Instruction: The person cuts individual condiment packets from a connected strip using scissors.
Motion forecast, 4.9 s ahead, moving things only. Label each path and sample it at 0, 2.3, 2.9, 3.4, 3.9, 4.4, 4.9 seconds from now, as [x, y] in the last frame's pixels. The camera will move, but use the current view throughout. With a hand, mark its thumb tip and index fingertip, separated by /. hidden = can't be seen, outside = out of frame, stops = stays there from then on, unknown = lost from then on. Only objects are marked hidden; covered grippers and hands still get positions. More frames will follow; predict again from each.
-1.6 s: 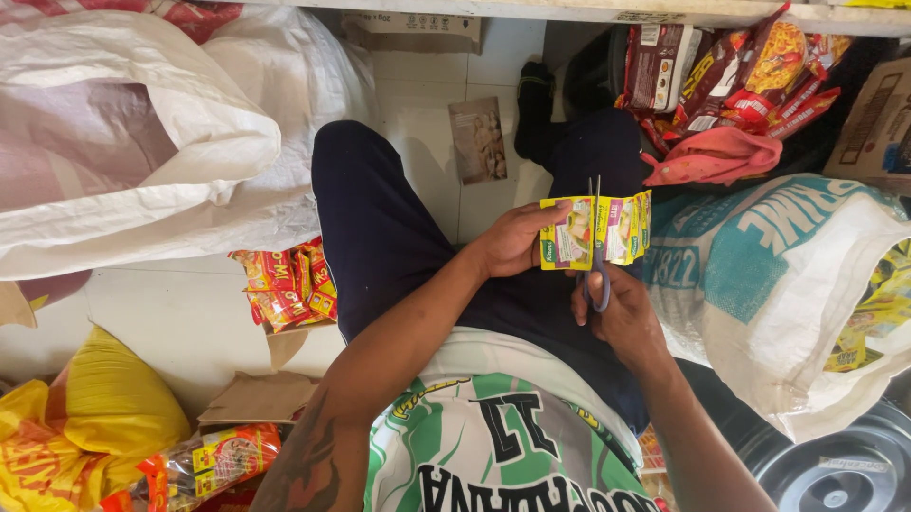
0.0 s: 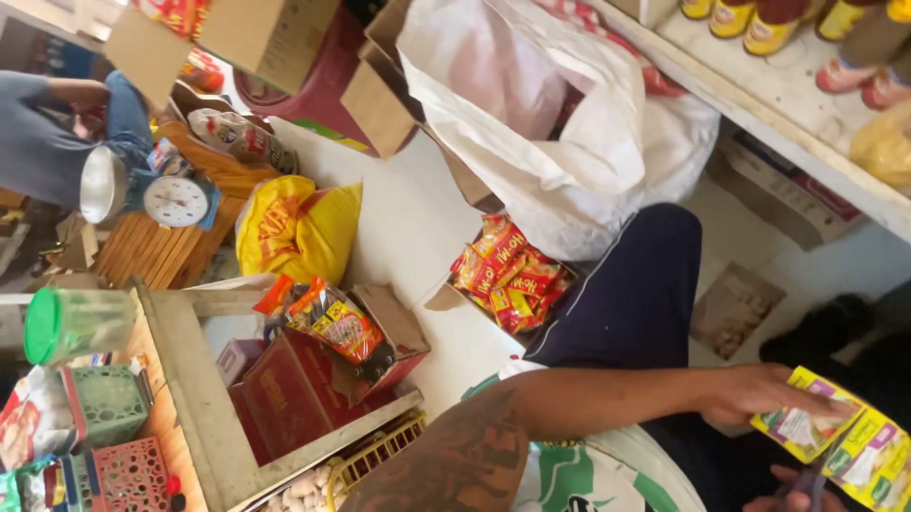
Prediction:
purple-handled scissors: [811, 486] hidden hidden hidden outside outside outside
strip of yellow seasoning packets: [833, 434] [848, 473] outside [903, 469] [888, 449] [859, 425] [802, 418]
left hand: [837, 410]/[849, 423] [885, 479]/[886, 476] [876, 442]/[888, 445] [880, 413]/[883, 437] [874, 393]/[868, 426] [901, 388]/[883, 393] [846, 386]/[846, 388]

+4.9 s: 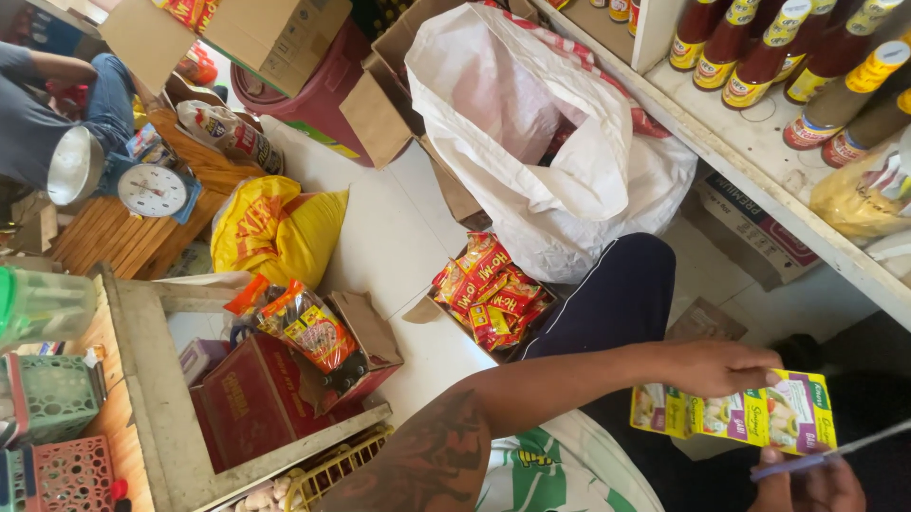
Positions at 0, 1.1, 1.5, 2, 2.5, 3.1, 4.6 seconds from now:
purple-handled scissors: [826, 455] [768, 436] [724, 419] [705, 413] [689, 417] stops
strip of yellow seasoning packets: [733, 410] [692, 327] [659, 330] [665, 333] [662, 329] [666, 329] [675, 336]
left hand: [774, 382]/[773, 385] [733, 297]/[729, 292] [708, 307]/[702, 309] [711, 304]/[711, 307] [706, 298]/[706, 300] [713, 305]/[713, 307] [721, 308]/[723, 312]
right hand: [769, 451]/[802, 448] [730, 445]/[762, 437] [700, 433]/[705, 420] [687, 433]/[683, 416] [672, 436]/[670, 422] [668, 435]/[661, 423] [677, 433]/[662, 426]

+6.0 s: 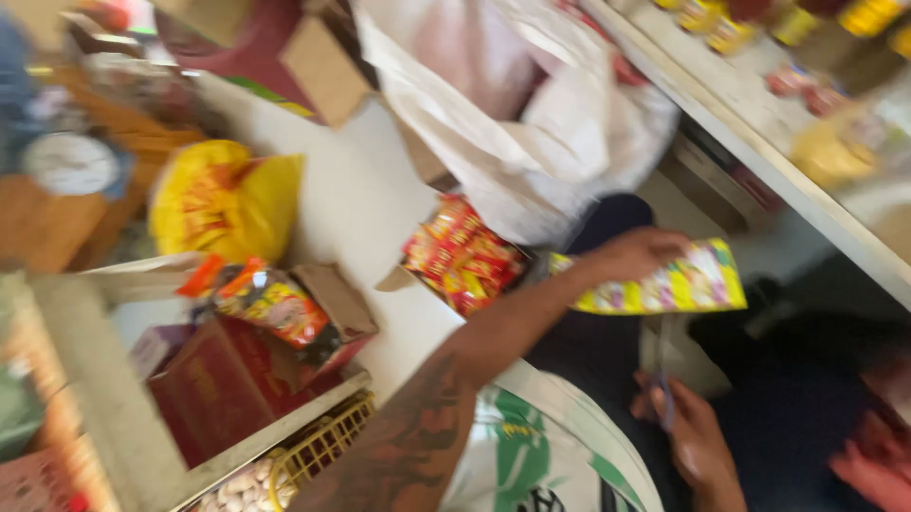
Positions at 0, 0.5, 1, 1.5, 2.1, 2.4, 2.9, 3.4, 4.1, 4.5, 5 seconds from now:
purple-handled scissors: [662, 377] [658, 366] [669, 365] [673, 357] stops
left hand: [685, 252]/[688, 252] [686, 256]/[683, 262] [692, 268]/[688, 272] [699, 272]/[700, 274] stops
right hand: [656, 393]/[641, 380] [651, 387]/[635, 380] [663, 388]/[641, 376] [670, 378]/[644, 367] [663, 376]/[644, 367] [664, 375]/[645, 367] [666, 376]/[646, 367] [665, 375]/[645, 366] stops

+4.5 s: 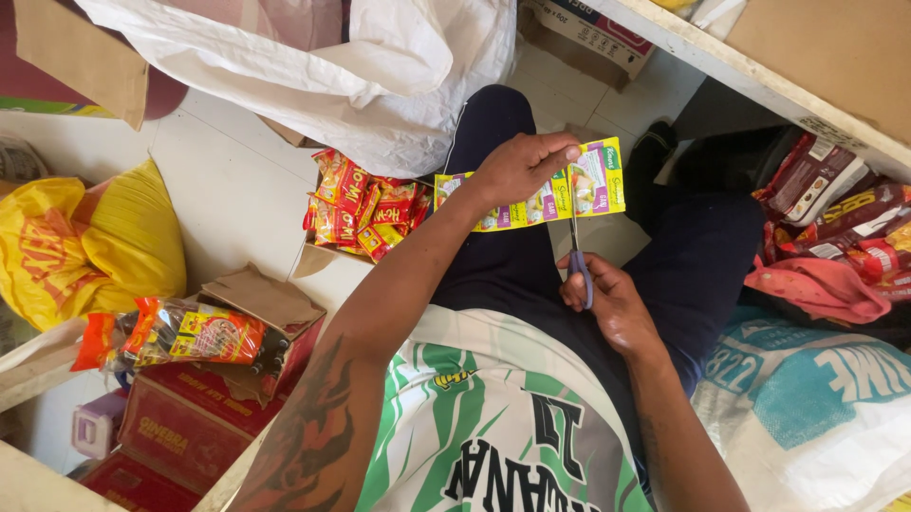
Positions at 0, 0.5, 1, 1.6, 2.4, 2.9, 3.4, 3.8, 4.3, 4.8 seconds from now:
purple-handled scissors: [576, 249] [576, 249] [576, 249] [576, 248] [584, 246] [571, 250] [572, 249] [572, 248] [645, 241] [666, 201]
strip of yellow seasoning packets: [532, 196] [532, 196] [532, 197] [532, 197] [545, 197] [526, 202] [527, 203] [528, 201] [515, 206] [512, 224]
single yellow seasoning packet: hidden hidden hidden hidden hidden hidden hidden hidden [588, 172] [616, 201]
left hand: [576, 154]/[579, 154] [576, 152]/[578, 154] [577, 153]/[580, 154] [576, 153]/[580, 155] [579, 155]/[587, 146] [570, 158]/[574, 158] [570, 157]/[574, 160] [571, 155]/[572, 158] [567, 155]/[563, 165] [575, 178]/[583, 180]
right hand: [570, 275]/[559, 271] [570, 275]/[558, 270] [569, 274]/[558, 270] [570, 273]/[558, 270] [580, 270]/[569, 266] [569, 275]/[556, 270] [569, 275]/[555, 271] [569, 275]/[557, 271] [606, 262]/[613, 249] [629, 226]/[642, 213]

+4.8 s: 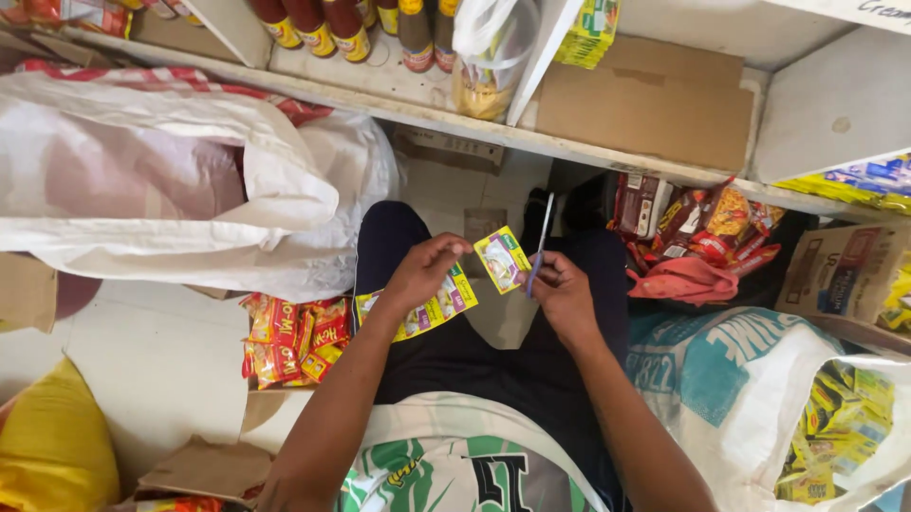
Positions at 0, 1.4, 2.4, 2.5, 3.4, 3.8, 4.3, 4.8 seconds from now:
purple-handled scissors: [539, 250] [510, 258] [511, 250] [511, 254] [521, 246] [516, 249] [522, 245] [516, 250]
strip of yellow seasoning packets: [420, 304] [459, 303] [461, 280] [461, 280] [464, 277] [463, 275] [462, 274] [451, 264]
left hand: [460, 252]/[468, 252] [480, 273]/[482, 256] [470, 255]/[468, 252] [470, 254]/[467, 251] [463, 252]/[464, 249] [465, 246]/[459, 252] [469, 249]/[466, 246] [456, 232]/[455, 232]
right hand: [519, 278]/[526, 264] [502, 287]/[501, 270] [505, 275]/[505, 262] [504, 279]/[502, 266] [508, 271]/[511, 259] stops

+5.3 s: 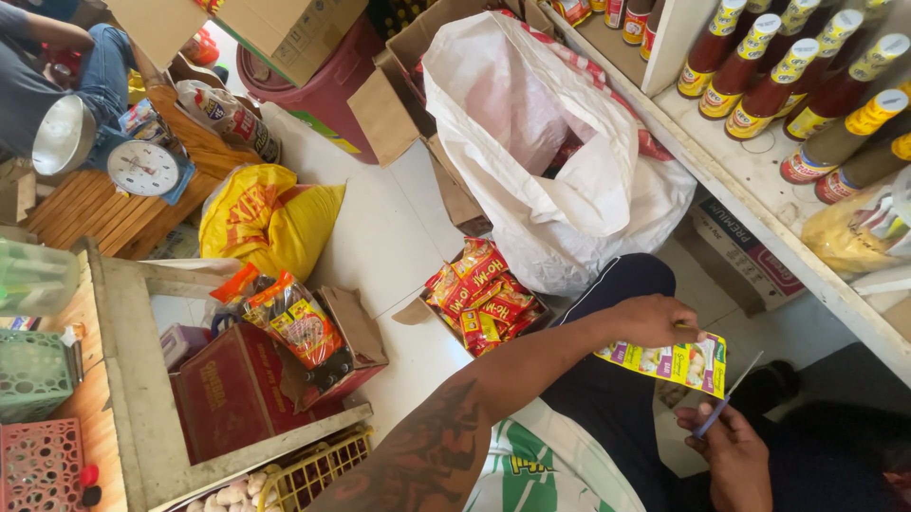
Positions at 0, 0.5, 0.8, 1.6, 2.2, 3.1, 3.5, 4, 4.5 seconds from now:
purple-handled scissors: [723, 401] [751, 404] [732, 404] [725, 400] [735, 399] [742, 403] [749, 404] [750, 402] [741, 400]
strip of yellow seasoning packets: [662, 360] [668, 354] [669, 354] [660, 385] [662, 378] stops
left hand: [704, 342]/[685, 340] [698, 332]/[689, 334] [701, 330]/[691, 336] [684, 384]/[685, 377] [686, 376]/[686, 365] [689, 388]/[695, 374] [697, 379]/[687, 370] [702, 372]/[695, 367] [691, 383]/[712, 361]
right hand: [705, 407]/[698, 402] [722, 411]/[723, 405] [706, 412]/[707, 406] [696, 410]/[703, 396] [707, 411]/[713, 401] [713, 411]/[716, 401] stops

